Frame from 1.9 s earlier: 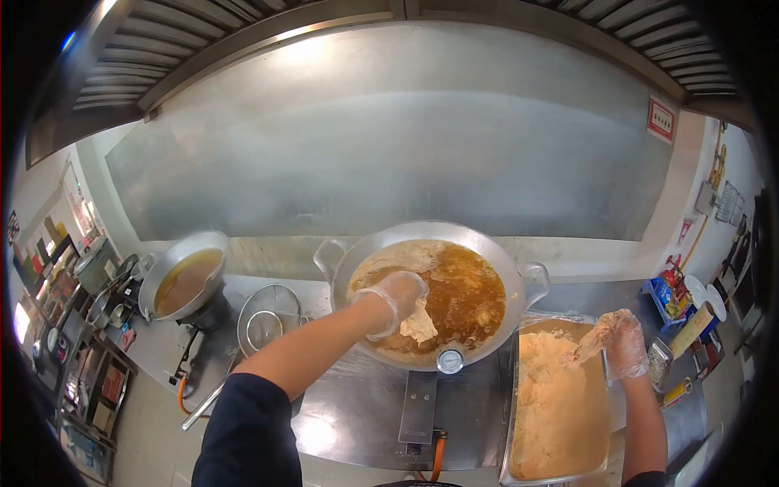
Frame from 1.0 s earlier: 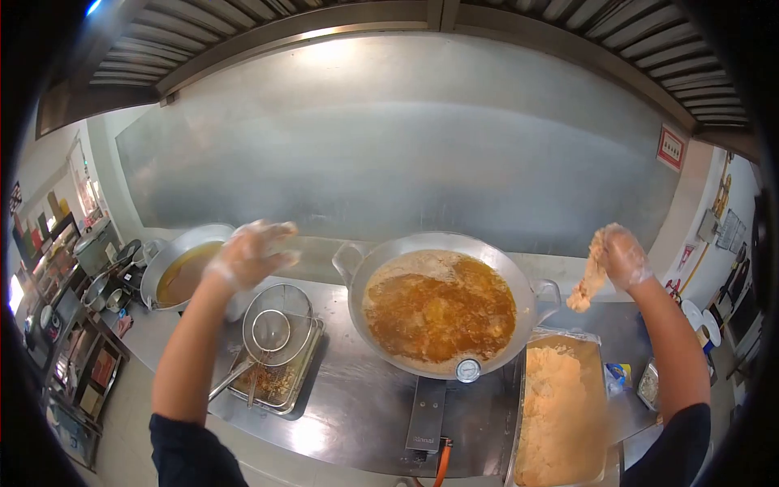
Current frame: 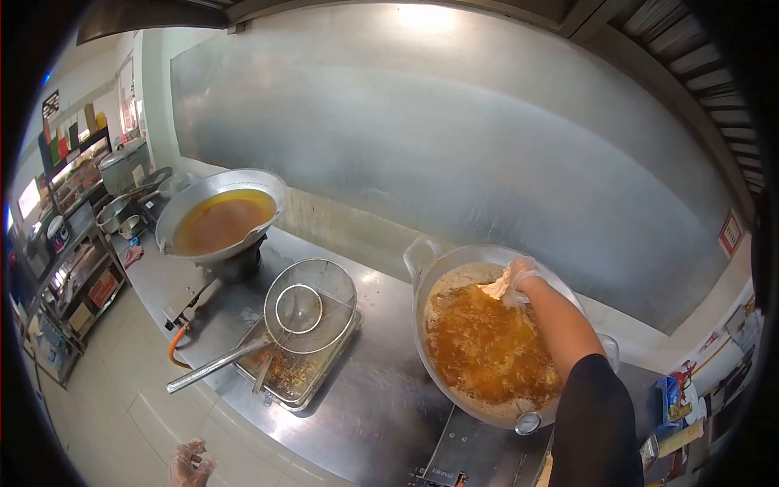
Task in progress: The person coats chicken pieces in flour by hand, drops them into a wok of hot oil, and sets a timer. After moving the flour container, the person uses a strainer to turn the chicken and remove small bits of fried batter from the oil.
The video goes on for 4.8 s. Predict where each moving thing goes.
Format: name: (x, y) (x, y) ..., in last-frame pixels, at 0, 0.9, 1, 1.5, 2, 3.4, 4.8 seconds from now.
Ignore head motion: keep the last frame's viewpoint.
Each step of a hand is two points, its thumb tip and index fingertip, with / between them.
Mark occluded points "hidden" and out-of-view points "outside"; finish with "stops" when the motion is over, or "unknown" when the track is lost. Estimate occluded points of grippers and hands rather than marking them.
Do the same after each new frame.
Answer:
flour-coated chicken piece: hidden hidden hidden hidden hidden outside (579, 482)
left hand: (209, 464)/(198, 446) outside outside outside outside outside (580, 478)/(584, 467)
right hand: (511, 276)/(514, 275) (612, 479)/(610, 474) outside/(578, 482) outside/(538, 472) outside outside (612, 477)/(612, 476)

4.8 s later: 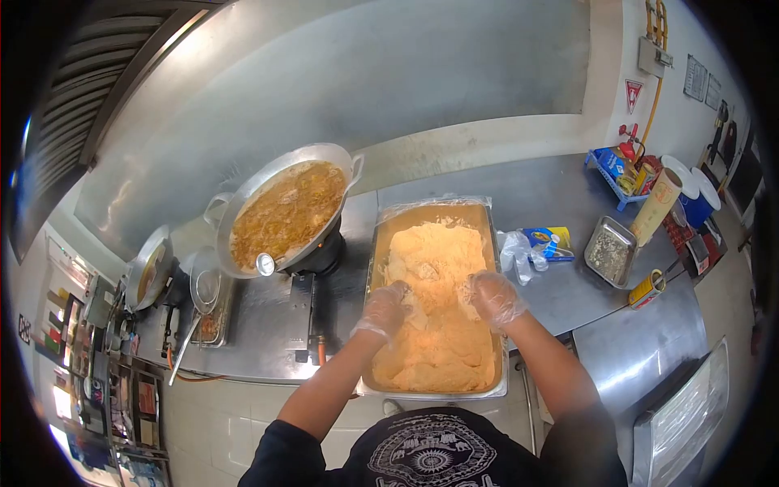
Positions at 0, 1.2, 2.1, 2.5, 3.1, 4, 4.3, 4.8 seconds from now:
flour-coated chicken piece: (413, 309) (402, 302) (351, 288) (229, 239) (223, 243) hidden hidden hidden
flour-coated chicken piece: (467, 300) (480, 301) hidden hidden hidden (416, 259) (302, 183) (324, 185)
left hand: (407, 304)/(404, 290) (397, 278)/(403, 280) (352, 246)/(362, 264) (215, 214)/(215, 199) (209, 224)/(216, 217) (149, 208)/(148, 197) (109, 282)/(107, 276) (127, 366)/(127, 364)
right hand: (478, 292)/(478, 290) (483, 287)/(482, 285) (473, 298)/(475, 292) (488, 289)/(492, 280) (479, 314)/(484, 304) (436, 237)/(438, 223) (302, 151)/(307, 142) (321, 168)/(328, 159)

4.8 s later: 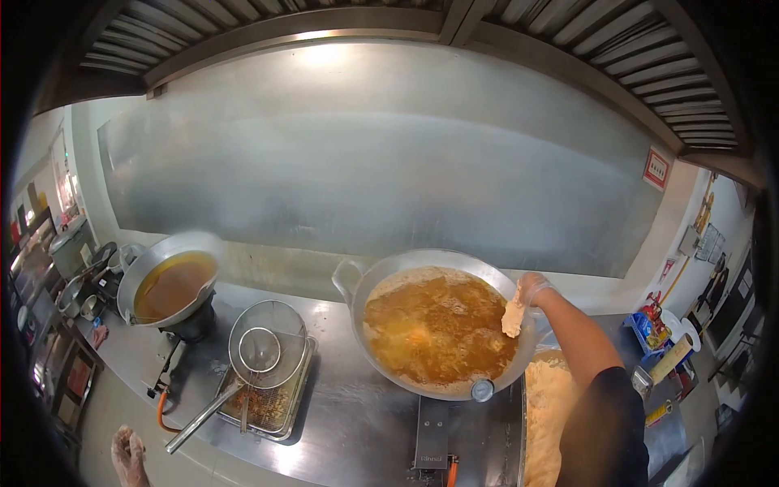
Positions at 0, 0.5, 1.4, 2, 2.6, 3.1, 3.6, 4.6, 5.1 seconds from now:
flour-coated chicken piece: (514, 315) (477, 319) hidden hidden hidden hidden hidden hidden hidden
flour-coated chicken drumstick: hidden hidden hidden hidden hidden hidden hidden (582, 417) (571, 430)
left hand: (134, 439)/(128, 430) (161, 462)/(157, 454) outside (563, 467)/(549, 449) (546, 469)/(537, 456) (553, 430)/(544, 424) (531, 394)/(519, 389) (554, 415)/(549, 416) (556, 430)/(547, 427)
right hand: (521, 300)/(525, 293) (476, 305)/(490, 297) (567, 466)/(568, 450) (563, 458)/(562, 450) (560, 457)/(556, 456) (530, 415)/(531, 410) (536, 435)/(535, 431) (582, 424)/(581, 418) (580, 422)/(580, 420)

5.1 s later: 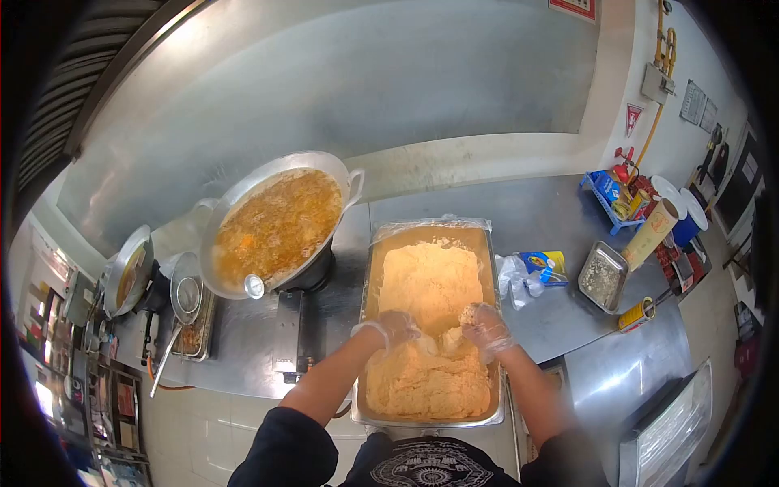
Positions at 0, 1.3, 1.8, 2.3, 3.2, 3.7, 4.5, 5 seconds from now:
flour-coated chicken piece: (425, 343) (426, 343) (420, 318) (419, 327) (390, 315) (384, 291) (200, 238) (229, 219)
flour-coated chicken drumstick: (454, 336) (449, 338) (460, 315) (458, 323) (458, 301) (451, 277) (342, 216) (274, 198)
left hand: (417, 336)/(412, 330) (414, 338)/(419, 325) (416, 315)/(422, 304) (414, 320)/(418, 311) (383, 290)/(381, 281) (375, 261)/(373, 254) (189, 217)/(197, 200) (220, 202)/(225, 199)
right hand: (467, 326)/(470, 322) (463, 335)/(462, 325) (466, 317)/(468, 307) (471, 318)/(472, 313) (467, 280)/(466, 268) (466, 275)/(464, 262) (357, 193)/(354, 178) (280, 182)/(282, 165)

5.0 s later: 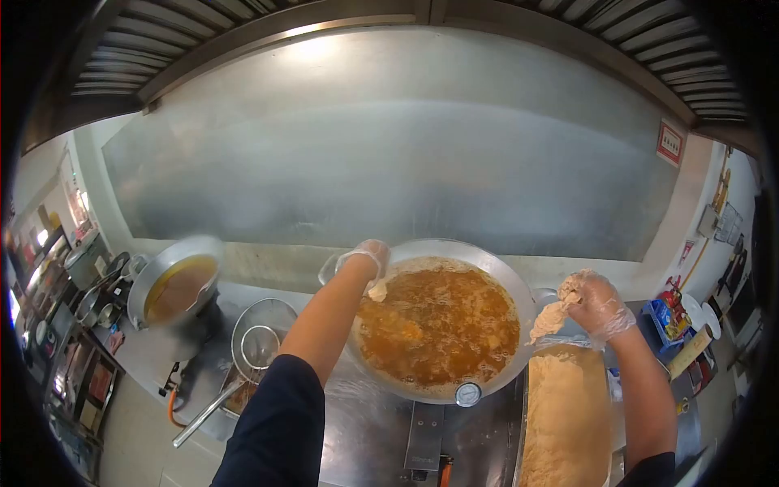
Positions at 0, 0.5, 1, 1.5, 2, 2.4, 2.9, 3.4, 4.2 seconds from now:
flour-coated chicken drumstick: (551, 317) (541, 312) (495, 275) (464, 271) hidden hidden hidden hidden hidden
left hand: (373, 268)/(375, 265) (372, 245)/(371, 241) (179, 292)/(176, 270) (187, 460)/(187, 455) (195, 471)/(190, 459) outside (577, 423)/(575, 412) (569, 436)/(563, 426) (416, 470)/(410, 470)
right hand: (569, 306)/(571, 289) (559, 299)/(557, 285) (506, 255)/(504, 249) (470, 258)/(463, 254) (470, 219)/(462, 210) (618, 402)/(618, 388) (583, 486)/(590, 466) (584, 454)/(587, 449) (590, 398)/(586, 398)

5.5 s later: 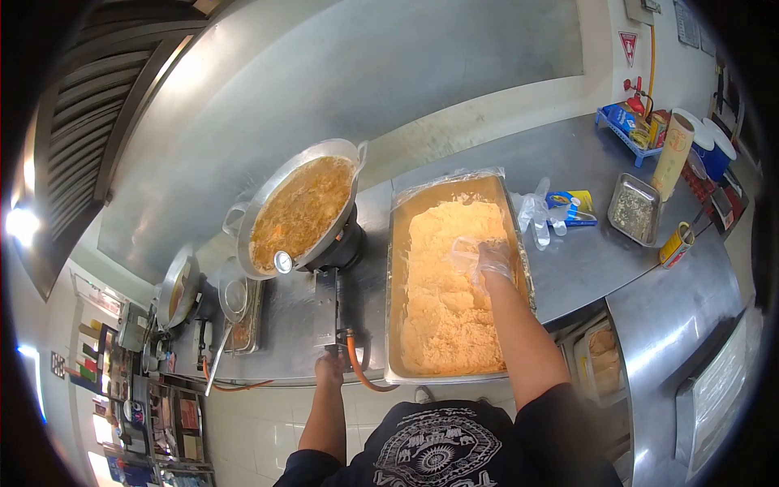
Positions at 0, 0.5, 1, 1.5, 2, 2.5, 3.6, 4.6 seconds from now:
left hand: (328, 350)/(330, 350) (329, 352)/(332, 351) (324, 352)/(331, 354) (455, 319)/(439, 301) (457, 287)/(452, 287) (425, 242)/(418, 241) (429, 315)/(420, 287) outside
right hand: (481, 245)/(496, 248) (479, 246)/(497, 246) (478, 246)/(495, 248) (466, 251)/(493, 253) (460, 269)/(462, 264) (503, 262)/(500, 254) (568, 218)/(532, 194) (177, 456)/(170, 453)

